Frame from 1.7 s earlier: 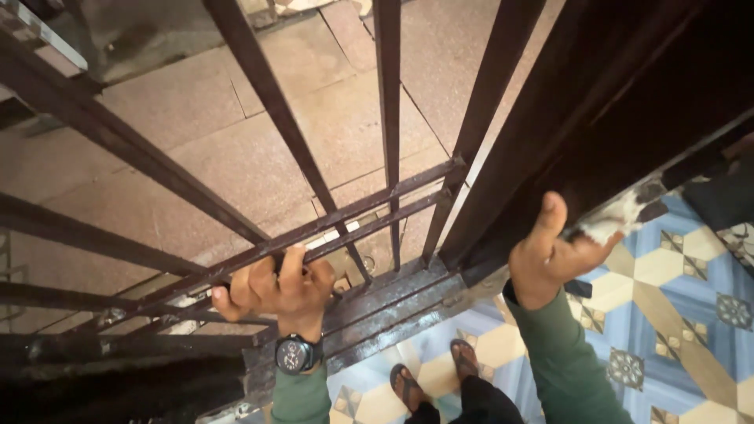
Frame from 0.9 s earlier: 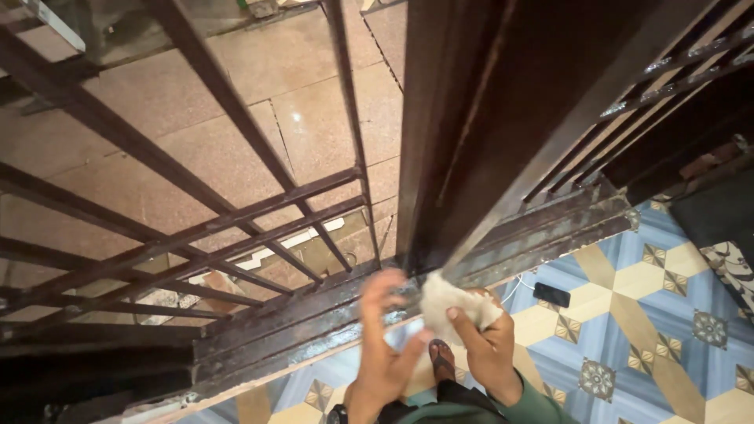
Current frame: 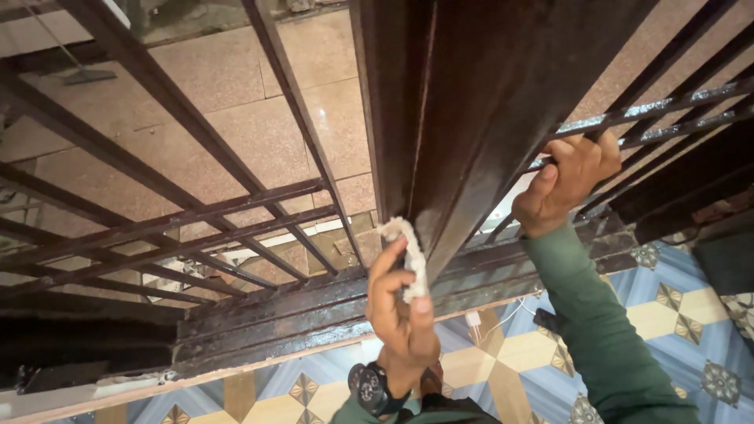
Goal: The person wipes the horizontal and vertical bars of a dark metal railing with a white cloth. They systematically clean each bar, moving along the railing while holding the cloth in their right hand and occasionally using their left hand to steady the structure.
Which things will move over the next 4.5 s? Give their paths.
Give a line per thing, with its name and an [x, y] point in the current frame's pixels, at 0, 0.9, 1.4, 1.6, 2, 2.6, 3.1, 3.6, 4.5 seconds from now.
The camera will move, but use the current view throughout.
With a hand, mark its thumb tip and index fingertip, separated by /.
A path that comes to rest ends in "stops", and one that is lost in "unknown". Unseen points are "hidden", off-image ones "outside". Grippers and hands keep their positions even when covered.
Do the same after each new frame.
white cloth: [409, 252] [408, 273] [429, 242] [431, 233] [419, 278] [399, 299] [357, 280] hidden hidden
left hand: [417, 293]/[415, 276] [438, 273]/[408, 263] [464, 249]/[419, 235] [473, 240]/[423, 229] [441, 286]/[408, 273] [409, 312]/[392, 291] [378, 287]/[366, 267] [341, 274]/[340, 264] [362, 286]/[366, 271]
right hand: [548, 165]/[545, 149] [543, 164]/[539, 147] [554, 171]/[548, 154] [556, 173]/[551, 156] [555, 178]/[552, 160] [528, 174]/[531, 156] [513, 179]/[512, 159] [505, 191]/[505, 165] [505, 190]/[504, 166]

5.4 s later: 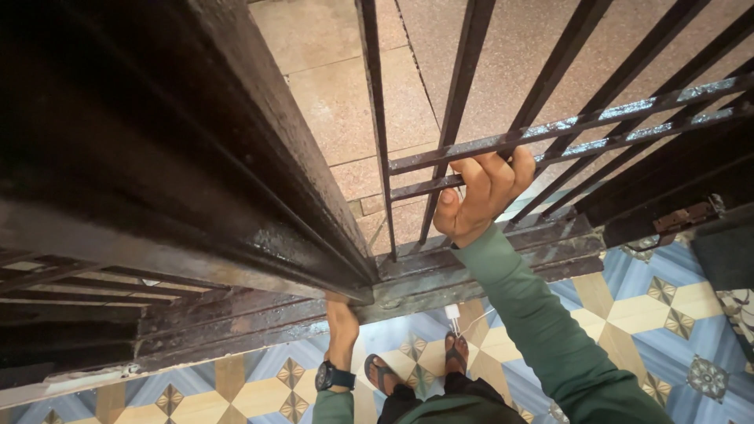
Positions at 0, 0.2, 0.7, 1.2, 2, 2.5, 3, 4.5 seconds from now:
white cloth: hidden hidden [267, 293] [317, 320] [339, 303] [242, 307] [309, 319] [360, 302]
left hand: [338, 292]/[343, 278] [329, 286]/[335, 278] [298, 301]/[307, 251] [342, 317]/[292, 293] [365, 284]/[362, 265] [320, 262]/[256, 300] [324, 304]/[271, 309] [376, 308]/[366, 284]
right hand: [450, 191]/[458, 161] [453, 192]/[461, 162] [456, 192]/[464, 162] [455, 197]/[460, 164] [456, 191]/[464, 160] [448, 193]/[457, 161] [445, 192]/[453, 162] [431, 179]/[439, 151]

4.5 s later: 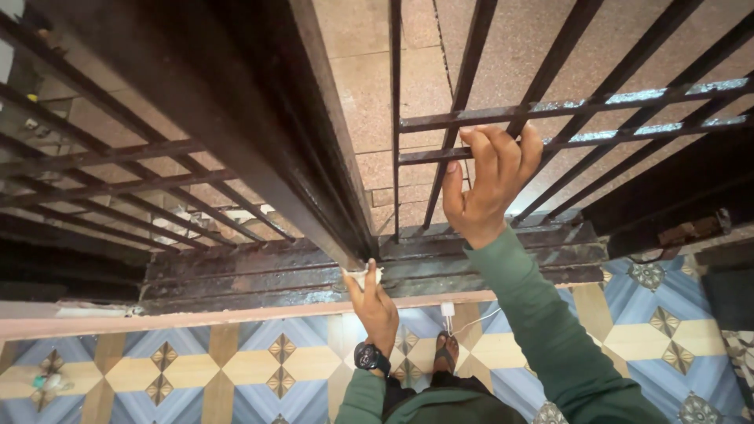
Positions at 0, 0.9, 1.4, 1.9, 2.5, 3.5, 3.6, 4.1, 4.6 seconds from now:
white cloth: [362, 277] [414, 229] [467, 233] [519, 226] hidden [530, 231] [526, 227] [522, 223] [382, 255]
left hand: [377, 286]/[371, 260] [402, 241]/[394, 217] [441, 231]/[448, 212] [418, 176]/[419, 137] [413, 160]/[414, 152] [386, 159]/[393, 152] [383, 159]/[391, 152] [364, 158]/[375, 145] [355, 167]/[364, 156]
right hand: [454, 160]/[467, 132] [454, 185]/[480, 147] [466, 237]/[465, 225] [516, 236]/[532, 230] [415, 254]/[411, 244] [501, 251]/[509, 226] [505, 245]/[512, 222] [525, 236]/[528, 223] [393, 272]/[384, 258]

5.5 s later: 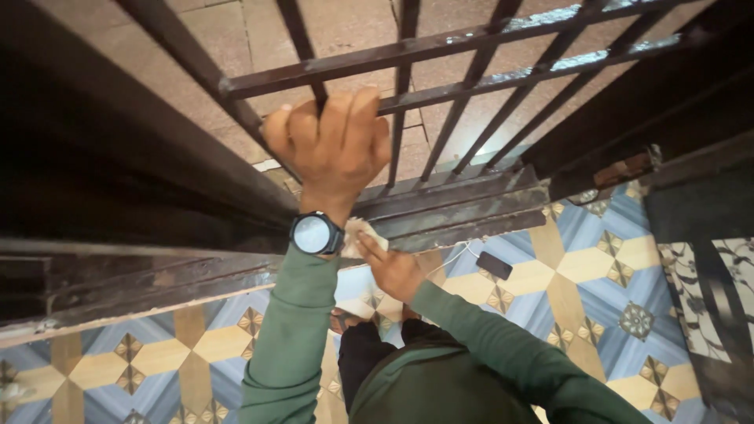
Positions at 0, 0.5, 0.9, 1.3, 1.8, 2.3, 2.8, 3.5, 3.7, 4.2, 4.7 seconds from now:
white cloth: [359, 236] [522, 190] [535, 186] [468, 205] [413, 225] [357, 245] [414, 221] [530, 192] [515, 194] outside [719, 90]
left hand: [359, 109]/[371, 92] [366, 102]/[372, 84] [361, 106]/[372, 81] [360, 112]/[369, 82] [358, 116]/[371, 93] [348, 114]/[363, 93] [346, 104]/[364, 86] [349, 106]/[357, 79] [346, 106]/[351, 81] [337, 103]/[341, 91] [337, 99]/[338, 92]
right hand: [378, 262]/[361, 242] [517, 207]/[525, 184] [519, 205]/[538, 178] [449, 232]/[457, 206] [339, 277]/[335, 263] [347, 267]/[341, 258] [417, 239]/[411, 222] [518, 206]/[526, 186] [509, 204]/[503, 188] [708, 114]/[729, 77] [705, 113]/[702, 89]

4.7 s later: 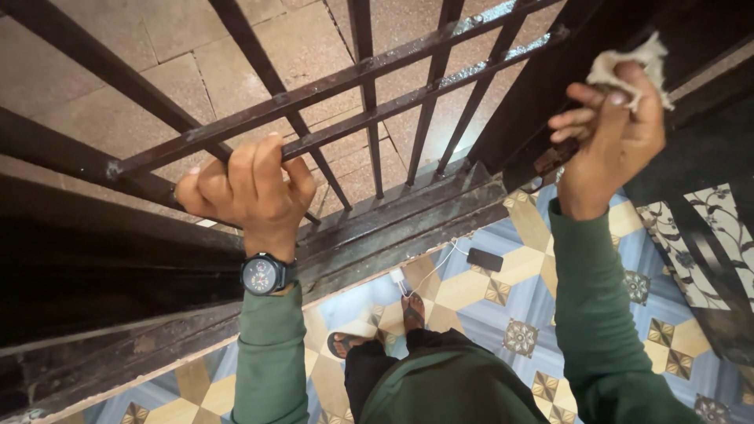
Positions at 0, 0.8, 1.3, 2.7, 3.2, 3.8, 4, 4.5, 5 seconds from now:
white cloth: [630, 71] [523, 158] [508, 174] [484, 171] [497, 157] [697, 28] [557, 38] [519, 69] [503, 74]
left hand: [280, 148]/[279, 142] [274, 151]/[280, 135] [276, 145]/[279, 135] [272, 149]/[268, 142] [295, 131]/[286, 118] [285, 107]/[280, 97] [281, 104]/[277, 94] [269, 129]/[253, 137] [275, 140]/[257, 151]
right hand: [623, 94]/[617, 72] [511, 171]/[516, 151] [502, 179]/[499, 170] [474, 177]/[468, 176] [490, 163]/[480, 169] [698, 67]/[664, 75] [549, 51]/[546, 36] [508, 73]/[524, 51] [502, 80]/[507, 61]

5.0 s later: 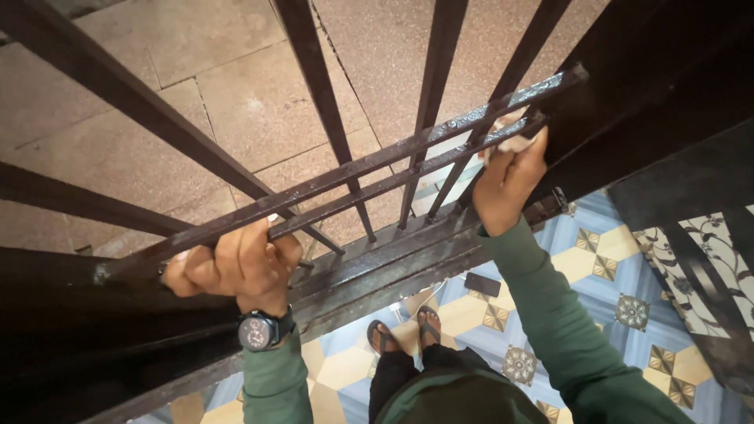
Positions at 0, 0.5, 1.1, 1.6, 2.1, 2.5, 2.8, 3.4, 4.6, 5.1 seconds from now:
white cloth: [512, 135] [493, 175] [469, 201] [498, 159] [465, 175] [442, 200] [480, 134] [445, 194] [416, 186] [414, 186]
left hand: [286, 214]/[268, 223] [271, 239]/[252, 269] [261, 217]/[279, 228] [269, 207]/[276, 235] [274, 212]/[280, 234] [274, 211]/[282, 228] [269, 215]/[276, 232] [270, 216]/[278, 222] [264, 216]/[274, 228] [267, 214]/[271, 214]
right hand: [512, 141]/[517, 124] [491, 176]/[493, 162] [472, 203]/[476, 191] [497, 163]/[505, 144] [458, 171]/[455, 170] [441, 193]/[439, 191] [479, 144]/[487, 127] [442, 189]/[443, 185] [408, 181]/[406, 176] [411, 188]/[413, 178]

